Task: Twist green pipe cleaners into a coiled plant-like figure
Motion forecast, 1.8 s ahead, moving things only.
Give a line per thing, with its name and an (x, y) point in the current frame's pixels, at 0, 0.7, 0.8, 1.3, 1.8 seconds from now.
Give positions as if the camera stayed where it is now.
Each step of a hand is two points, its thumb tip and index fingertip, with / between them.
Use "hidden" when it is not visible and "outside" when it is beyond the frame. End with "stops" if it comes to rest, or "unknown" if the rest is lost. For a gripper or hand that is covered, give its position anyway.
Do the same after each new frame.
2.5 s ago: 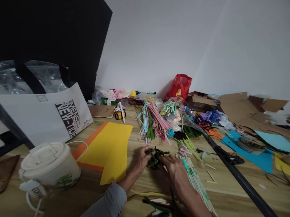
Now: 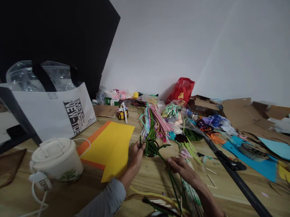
dark green pipe cleaner figure: (152, 148) (160, 153) (161, 155) (163, 160) (163, 161)
right hand: (168, 159)/(169, 170) (164, 157)/(166, 168) (164, 157)/(165, 168) (163, 157)/(164, 165) (163, 155)/(162, 164)

